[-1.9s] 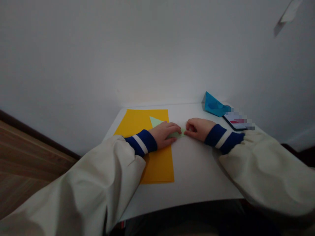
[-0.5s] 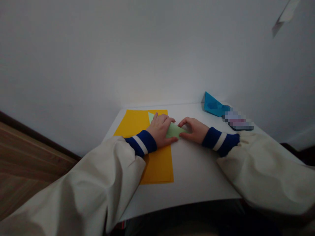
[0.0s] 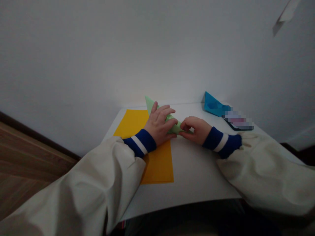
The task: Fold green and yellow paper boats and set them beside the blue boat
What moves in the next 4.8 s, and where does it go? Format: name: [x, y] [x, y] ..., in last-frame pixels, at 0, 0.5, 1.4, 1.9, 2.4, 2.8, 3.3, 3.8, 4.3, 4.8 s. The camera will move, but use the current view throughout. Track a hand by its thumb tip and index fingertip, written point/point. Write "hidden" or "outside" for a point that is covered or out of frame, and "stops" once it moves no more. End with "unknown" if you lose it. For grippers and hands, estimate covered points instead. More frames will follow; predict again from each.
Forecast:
light green folded paper: [167, 118] [171, 114] [177, 120] [178, 122] [178, 121] [177, 123] [179, 126] [180, 128] stops
left hand: [177, 134]/[175, 125] [176, 125]/[173, 122] [175, 127]/[176, 115] [178, 126]/[176, 106] [174, 121]/[178, 113] [167, 122]/[173, 116] [170, 122]/[174, 119] [169, 123]/[169, 119] [165, 129]/[170, 119] [166, 131]/[171, 122]
right hand: [180, 133]/[183, 132] [181, 135]/[176, 120] [184, 131]/[179, 116] [178, 129]/[175, 115] [183, 122]/[177, 116] [187, 123]/[180, 111] [187, 126]/[182, 123] [189, 122]/[186, 120] [194, 128]/[194, 126] [193, 128]/[191, 125]

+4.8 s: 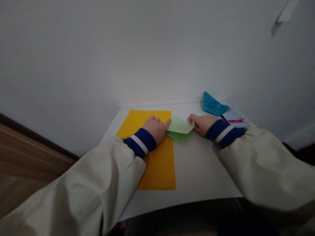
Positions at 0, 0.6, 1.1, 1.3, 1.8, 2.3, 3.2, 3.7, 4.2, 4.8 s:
left hand: [166, 129]/[170, 121] [163, 122]/[165, 114] [166, 128]/[173, 124] [166, 131]/[172, 125] [167, 132]/[173, 121] [173, 134]/[174, 128] [179, 146]/[177, 124] [178, 145]/[176, 124] [178, 144]/[175, 123] [173, 128]/[166, 121]
right hand: [193, 126]/[191, 123] [194, 122]/[192, 122] [196, 123]/[192, 125] [194, 124]/[187, 121] [192, 127]/[190, 130] [193, 129]/[190, 132] [189, 127]/[179, 125] [190, 124]/[182, 124] unknown

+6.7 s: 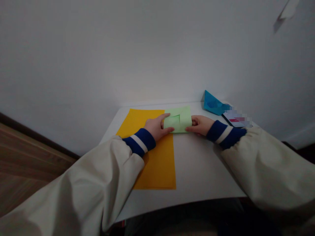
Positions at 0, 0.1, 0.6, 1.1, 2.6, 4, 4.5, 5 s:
left hand: [172, 129]/[168, 115] [172, 129]/[168, 116] [171, 127]/[172, 121] [173, 131]/[179, 123] [174, 131]/[176, 122] [173, 131]/[169, 119] [172, 128]/[169, 119] [175, 132]/[172, 121]
right hand: [185, 130]/[182, 128] [184, 130]/[182, 129] [185, 130]/[191, 127] [184, 130]/[190, 126] [184, 130]/[182, 117] unknown

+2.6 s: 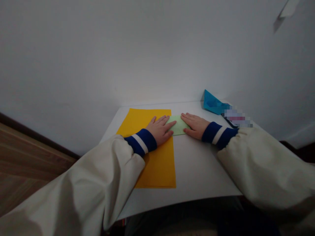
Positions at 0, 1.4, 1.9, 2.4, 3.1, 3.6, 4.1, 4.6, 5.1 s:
light green folded paper: [178, 125] [176, 122] [176, 123] [176, 122] [176, 120] [176, 118] [176, 118] [176, 120] [178, 124]
left hand: [173, 131]/[175, 122] [173, 130]/[168, 119] [171, 127]/[168, 119] [174, 132]/[171, 121] [173, 126]/[174, 125] [171, 124]/[175, 121] [164, 119]/[168, 117] [170, 122]/[173, 115] [167, 128]/[174, 125]

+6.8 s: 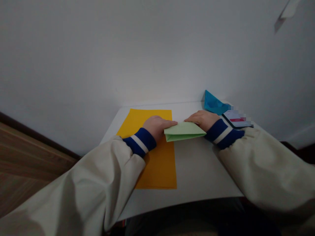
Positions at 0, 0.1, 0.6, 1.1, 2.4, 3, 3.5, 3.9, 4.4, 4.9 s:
light green folded paper: [183, 131] [183, 131] [179, 125] [179, 133] stops
left hand: [169, 129]/[177, 124] [169, 128]/[176, 123] [162, 123]/[165, 124] [167, 134]/[178, 124] [178, 135]/[176, 121] [173, 133]/[172, 121] [174, 132]/[168, 119] [177, 136]/[171, 119] [178, 147]/[176, 123] [175, 136]/[174, 122]
right hand: [191, 123]/[184, 123] [192, 123]/[184, 122] [190, 123]/[182, 116] [190, 128]/[179, 124] [186, 130]/[178, 127] [189, 129]/[180, 126] [184, 138]/[177, 131] [184, 143]/[178, 135] [185, 144]/[181, 135] [190, 138]/[181, 136]

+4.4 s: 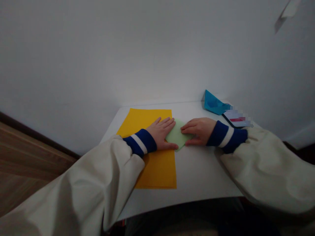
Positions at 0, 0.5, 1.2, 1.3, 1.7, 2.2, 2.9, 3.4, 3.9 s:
left hand: [178, 148]/[175, 123] [175, 136]/[174, 122] [177, 146]/[179, 126] [176, 142]/[178, 126] [173, 130]/[176, 127] [173, 128]/[168, 131] [172, 129]/[166, 132] [172, 129]/[166, 134] [172, 132]/[166, 134]
right hand: [185, 144]/[181, 135] [190, 139]/[181, 136] [187, 133]/[183, 132] [187, 137]/[183, 131] [186, 132]/[183, 131] [189, 128]/[188, 129] [194, 131]/[196, 133] [195, 131]/[194, 129] [185, 131]/[190, 134]

